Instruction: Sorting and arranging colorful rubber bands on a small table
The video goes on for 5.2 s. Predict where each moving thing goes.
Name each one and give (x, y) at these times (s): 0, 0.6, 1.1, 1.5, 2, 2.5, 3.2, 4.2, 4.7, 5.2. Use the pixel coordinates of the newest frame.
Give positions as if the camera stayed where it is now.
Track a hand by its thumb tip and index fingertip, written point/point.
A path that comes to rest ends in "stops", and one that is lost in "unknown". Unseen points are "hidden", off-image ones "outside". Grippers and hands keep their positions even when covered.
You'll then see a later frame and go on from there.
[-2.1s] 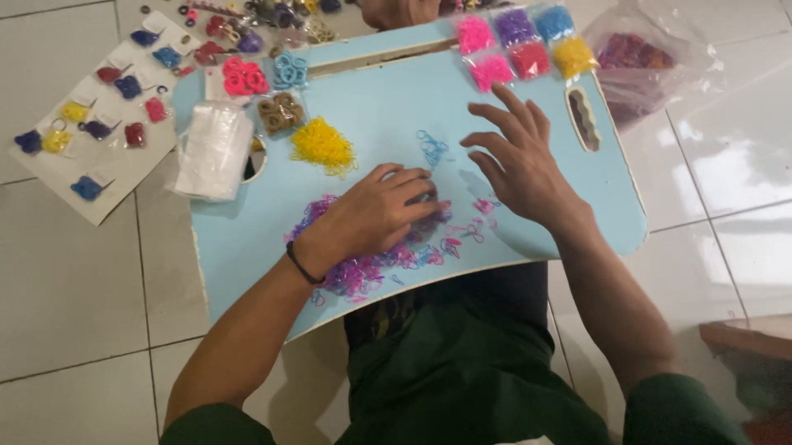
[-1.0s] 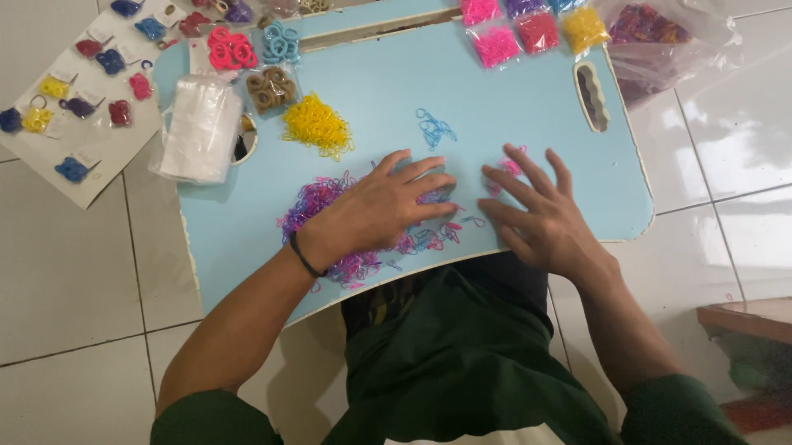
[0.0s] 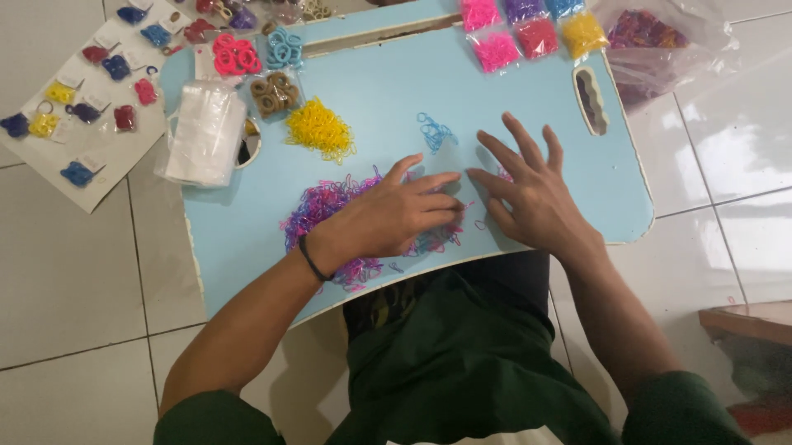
left hand: (422, 221)/(452, 217) (443, 212)/(449, 208) (413, 195)/(427, 202) (414, 197)/(436, 201) (405, 188)/(419, 203) (403, 188)/(423, 207) (397, 184)/(426, 199) (393, 179)/(420, 198) (390, 180)/(423, 197) (403, 176)/(442, 184)
right hand: (493, 192)/(473, 176) (465, 186)/(475, 183) (480, 212)/(451, 204) (482, 205)/(460, 193) (479, 189)/(453, 179) (487, 218)/(458, 209) (485, 206)/(459, 198) (467, 199)/(436, 184) (470, 206)/(443, 197) (467, 209)/(438, 199)

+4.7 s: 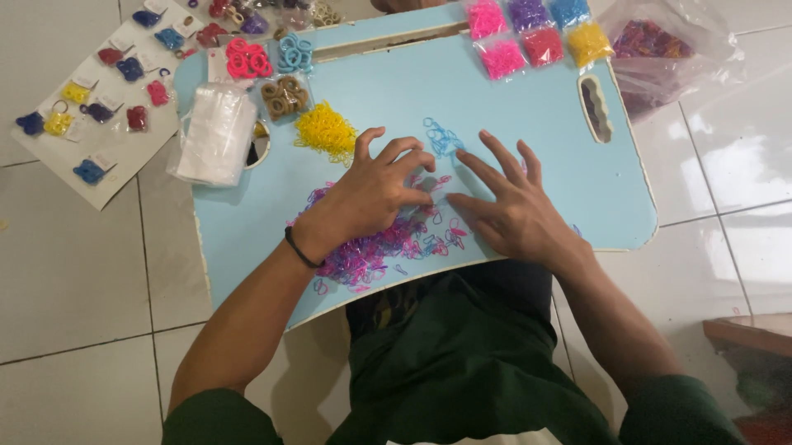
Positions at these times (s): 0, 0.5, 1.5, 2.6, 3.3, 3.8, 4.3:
left hand: (397, 184)/(429, 201) (409, 180)/(448, 188) (430, 201)/(454, 194) (377, 156)/(402, 175) (403, 197)/(422, 219) (397, 193)/(415, 216) (398, 197)/(420, 222)
right hand: (476, 210)/(449, 201) (473, 213)/(444, 203) (502, 180)/(468, 164) (481, 209)/(456, 201) (464, 226)/(448, 228) (454, 223)/(439, 217) (453, 232)/(429, 232)

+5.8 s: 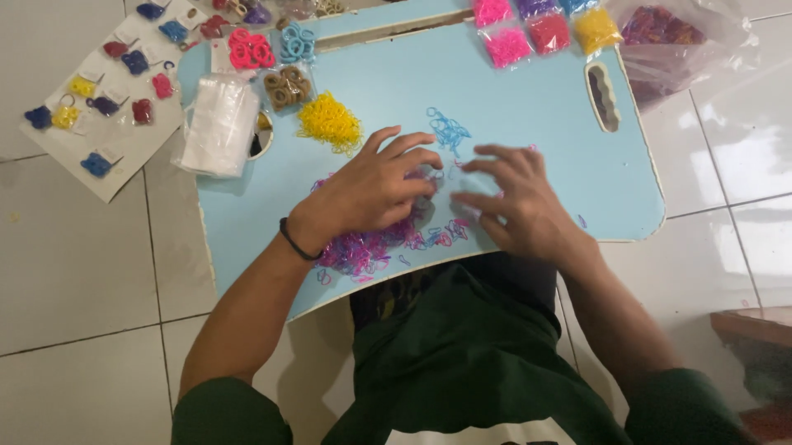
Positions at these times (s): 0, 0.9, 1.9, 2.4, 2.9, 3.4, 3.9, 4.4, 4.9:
left hand: (409, 195)/(426, 195) (400, 185)/(419, 189) (398, 181)/(420, 185) (398, 182)/(420, 184) (418, 225)/(431, 232) (417, 231)/(432, 234) (419, 229)/(434, 234) (414, 225)/(432, 225) (413, 218)/(430, 218)
right hand: (482, 208)/(454, 202) (468, 222)/(445, 214) (457, 241)/(435, 243) (466, 226)/(444, 221) (478, 233)/(449, 233) (483, 237)/(453, 231) (483, 242)/(453, 234) (476, 246)/(452, 241) (481, 230)/(451, 227)

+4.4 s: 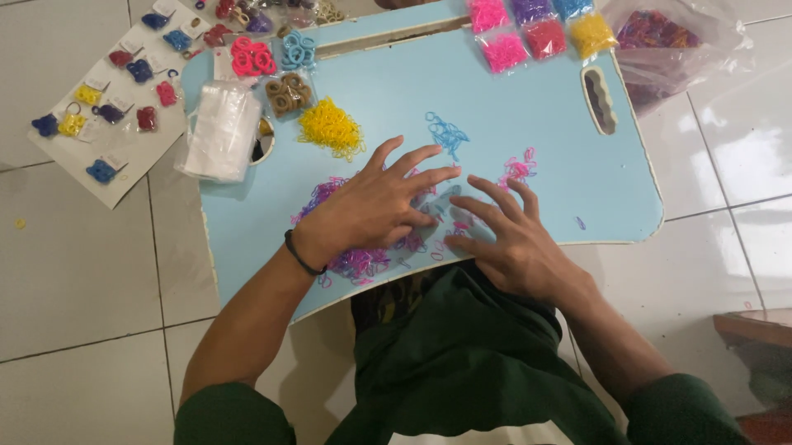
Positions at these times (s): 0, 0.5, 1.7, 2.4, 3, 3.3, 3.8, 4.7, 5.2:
left hand: (412, 226)/(429, 226) (410, 220)/(427, 219) (405, 197)/(432, 193) (399, 191)/(429, 187) (391, 184)/(418, 182) (386, 175)/(421, 166) (452, 257)/(478, 232) (429, 260)/(433, 241) (452, 248)/(451, 236)
right hand: (473, 247)/(450, 241) (478, 230)/(448, 227) (475, 197)/(452, 169) (464, 218)/(450, 202) (477, 196)/(453, 186) (486, 141)/(463, 123) (555, 65)/(544, 50) (548, 56)/(543, 51) (481, 224)/(461, 208)

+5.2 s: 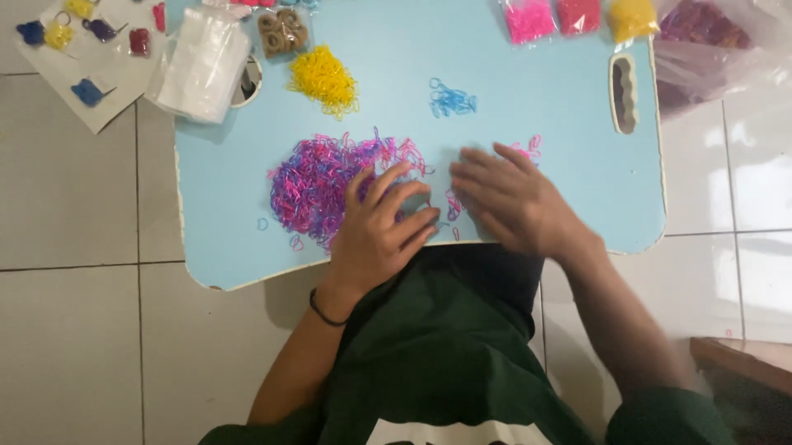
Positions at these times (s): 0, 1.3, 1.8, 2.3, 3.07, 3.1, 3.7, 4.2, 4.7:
left hand: (437, 225)/(438, 212) (436, 220)/(444, 212) (434, 217)/(440, 208) (435, 220)/(441, 203) (434, 213)/(429, 208) (435, 213)/(429, 208) (426, 204)/(420, 204) (427, 205)/(425, 202) (420, 205)/(446, 203)
right hand: (471, 203)/(452, 183) (451, 233)/(445, 202) (464, 234)/(457, 205) (452, 214)/(451, 197) (438, 212)/(438, 207) (438, 213)/(438, 207) (487, 186)/(491, 182) (433, 204)/(435, 199) (446, 237)/(444, 224)

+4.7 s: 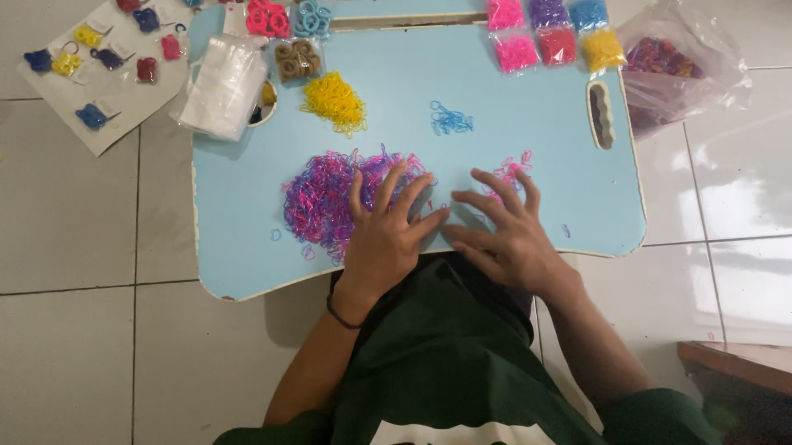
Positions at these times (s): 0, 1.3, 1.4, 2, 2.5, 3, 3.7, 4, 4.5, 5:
small bunch of light blue rubber bands: (450, 120) (450, 120) (448, 116) (426, 102) (409, 90) (409, 90) (401, 83) (406, 96) stops
left hand: (423, 214)/(447, 212) (411, 215)/(428, 205) (413, 215)/(428, 207) (417, 223)/(426, 207) (416, 218)/(426, 206) (421, 218)/(429, 205) (416, 220)/(429, 206) (376, 211)/(387, 193) (386, 197)/(404, 174) (317, 124)/(350, 111)
right hand: (448, 243)/(446, 232) (454, 148)/(470, 105) (441, 148)/(465, 106) (392, 88)/(389, 54) (449, 156)/(434, 131) (479, 168)/(469, 166) (420, 101)/(412, 105) (443, 131)/(436, 119) (428, 231)/(430, 179) (404, 210)/(392, 181)

